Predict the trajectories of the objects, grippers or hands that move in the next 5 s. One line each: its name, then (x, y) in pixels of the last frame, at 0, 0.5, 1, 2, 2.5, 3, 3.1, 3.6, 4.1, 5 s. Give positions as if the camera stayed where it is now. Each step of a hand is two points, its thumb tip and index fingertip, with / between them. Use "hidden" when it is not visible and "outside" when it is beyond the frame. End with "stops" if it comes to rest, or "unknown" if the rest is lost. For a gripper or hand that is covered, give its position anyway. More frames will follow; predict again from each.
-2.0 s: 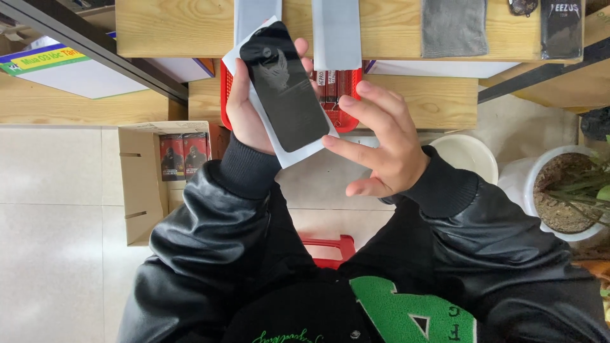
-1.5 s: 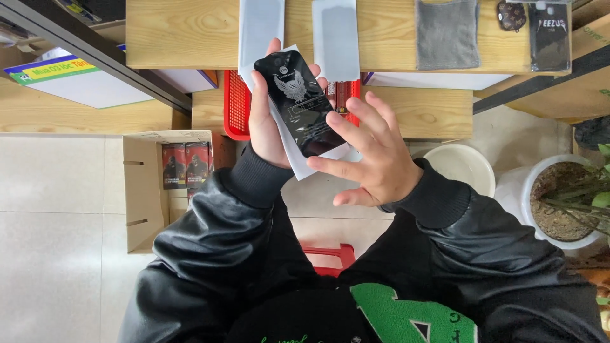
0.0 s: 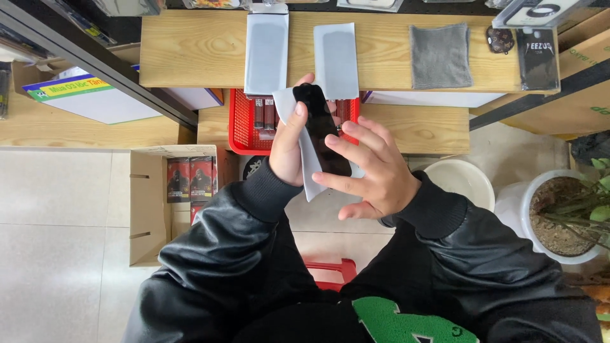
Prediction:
black glass screen protector: (322, 131) (346, 159) (349, 158) (388, 130) (397, 136) (402, 142) (406, 141) (421, 147) (423, 149) (433, 124)
white paper sleeve: (307, 148) (327, 157) (335, 147) (314, 136) (313, 137) (308, 145) (307, 149) (306, 156) (298, 157) (345, 132)
left hand: (300, 106)/(309, 79) (342, 142)/(353, 95) (367, 163)/(355, 99) (307, 113)/(326, 98) (315, 116)/(311, 132) (312, 133)/(306, 139) (309, 139)/(302, 144) (305, 157)/(296, 157) (300, 150)/(291, 150) (336, 136)/(336, 130)
right hand: (343, 219)/(314, 176) (363, 183)/(336, 142) (377, 146)/(360, 103) (428, 95)/(368, 99) (440, 108)/(374, 102) (441, 116)/(399, 92) (450, 112)/(400, 89) (461, 116)/(405, 117) (466, 122)/(408, 114) (473, 127)/(496, 79)

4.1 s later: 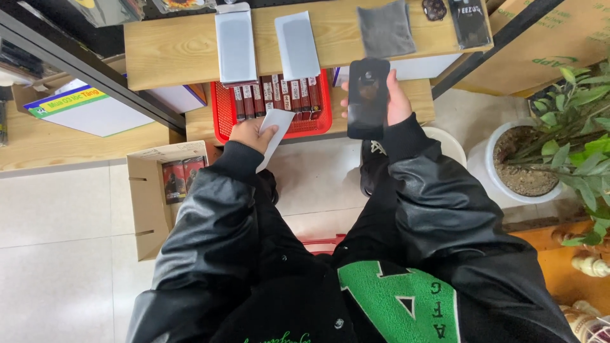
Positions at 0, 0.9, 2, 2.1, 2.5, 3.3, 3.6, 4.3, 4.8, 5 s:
black glass screen protector: (368, 99) (366, 73) hidden hidden hidden hidden hidden hidden hidden hidden
white paper sleeve: (274, 133) (300, 89) (296, 80) (294, 81) (293, 85) (281, 92) (284, 74) (300, 96) (278, 91) (278, 85)
left hand: (275, 125)/(268, 129) (298, 101)/(297, 96) (309, 88)/(306, 88) (309, 88)/(305, 90) (308, 91)/(306, 92) (255, 70)/(267, 87) (284, 68)/(284, 80) (315, 97)/(302, 92) (253, 70)/(269, 84) (242, 62)/(261, 65)
right hand: (394, 69)/(352, 73) (389, 65)/(408, 30) (306, 88)/(301, 60) (308, 86)/(304, 62) (306, 85)/(310, 77) (282, 135)/(286, 146) (287, 120)/(286, 128) (316, 87)/(325, 100) (289, 130)/(295, 143) (291, 123)/(299, 138)

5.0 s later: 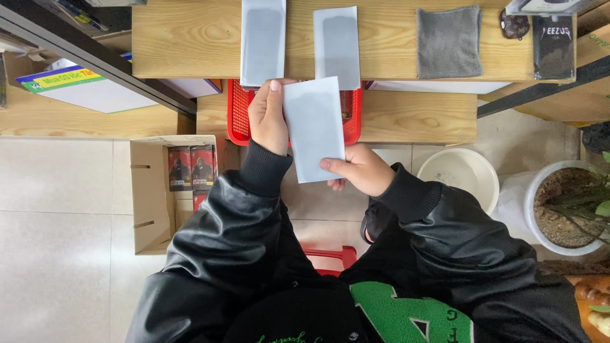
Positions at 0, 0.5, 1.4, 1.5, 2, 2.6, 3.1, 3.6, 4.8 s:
white paper sleeve: (315, 130) (326, 89) (264, 42) (263, 40) (263, 36) (264, 45) stops
white paper sleeve: (336, 46) (336, 46) (336, 46) (337, 47) (339, 44) (356, 62) (322, 109) (336, 138) (331, 134)
left hand: (273, 80)/(295, 84) (312, 97)/(291, 71) (265, 53)/(253, 41) (275, 52)/(252, 40) (288, 60)/(255, 36) (325, 71)/(309, 57) (286, 75)/(354, 83) (324, 119)/(375, 137) (313, 107)/(358, 119)
right hand: (322, 163)/(328, 180) (337, 131)/(340, 151) (343, 112)/(346, 120) (352, 83)/(363, 97) (347, 74)/(365, 90) (374, 95)/(375, 108) (335, 159)/(332, 168) (337, 181)/(338, 188) (380, 123)/(375, 137)

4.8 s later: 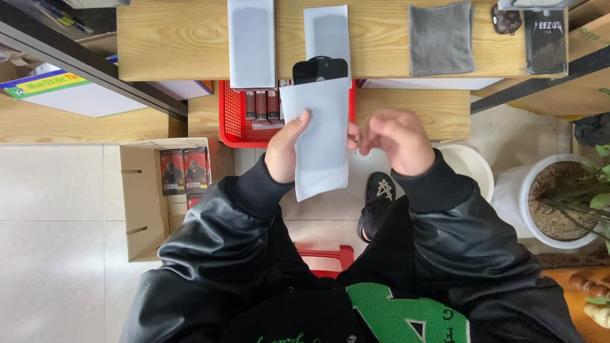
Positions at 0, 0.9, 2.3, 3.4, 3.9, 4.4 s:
white paper sleeve: (318, 139) (367, 203) (327, 161) (296, 137) (327, 160) (315, 154)
black glass screen protector: (320, 71) (422, 107) (331, 160) (303, 138) (329, 163) (317, 152)
left hand: (303, 108)/(350, 119) (356, 161)/(407, 191) (302, 121)/(352, 130) (267, 103)/(320, 110) (308, 123)/(342, 123) (288, 114)/(337, 115)
right hand: (372, 122)/(368, 137) (492, 63)/(450, 53) (360, 151)/(345, 102) (322, 237)/(289, 200) (346, 163)/(331, 112) (324, 212)/(294, 169)

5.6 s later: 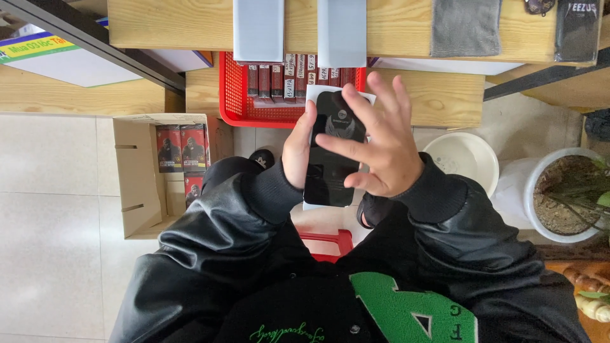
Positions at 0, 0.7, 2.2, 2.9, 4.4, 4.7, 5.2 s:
white paper sleeve: (334, 148) (326, 138) (338, 158) (328, 141) (291, 109) (284, 108) (292, 113)
black glass screen protector: (335, 149) (326, 135) (343, 161) (336, 140) (294, 100) (285, 101) (296, 104)
left hand: (311, 101)/(359, 102) (295, 89)/(352, 107) (330, 114)/(370, 117) (310, 96)/(359, 106) (242, 65)/(274, 33) (235, 64)/(269, 32) (249, 69)/(280, 40)
right hand: (353, 184)/(316, 139) (331, 231)/(299, 180) (360, 159)/(343, 101) (372, 150)/(367, 79) (348, 200)/(321, 152) (358, 194)/(334, 142) (350, 209)/(323, 158)

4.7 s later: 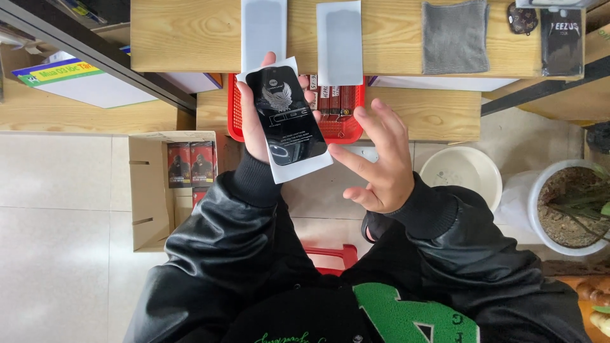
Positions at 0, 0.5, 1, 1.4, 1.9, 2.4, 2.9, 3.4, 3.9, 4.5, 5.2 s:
white paper sleeve: (285, 121) (292, 126) (295, 135) (303, 138) (328, 145) (336, 131) (312, 129) (319, 131) (320, 127) (323, 127) (321, 122)
black glass screen protector: (286, 115) (296, 118) (311, 125) (318, 133) (341, 165) (351, 135) (384, 128) (390, 130) (390, 128) (393, 126) (379, 134)
left hand: (242, 83)/(272, 55) (254, 87)/(281, 62) (286, 89)/(306, 72) (313, 101)/(317, 81) (358, 165)/(351, 103) (367, 157)/(344, 87) (319, 118)/(318, 75) (311, 113)/(325, 79) (313, 111)/(330, 101) (320, 109)/(324, 113) (317, 109)/(320, 104)
right hand: (353, 196)/(331, 150) (345, 211)/(321, 165) (340, 218)/(310, 180) (343, 211)/(312, 174) (371, 168)/(346, 131) (351, 147)/(358, 90) (424, 104)/(361, 98) (433, 108)/(360, 107) (431, 102)/(365, 97) (434, 94)/(368, 102) (409, 142)/(376, 88)

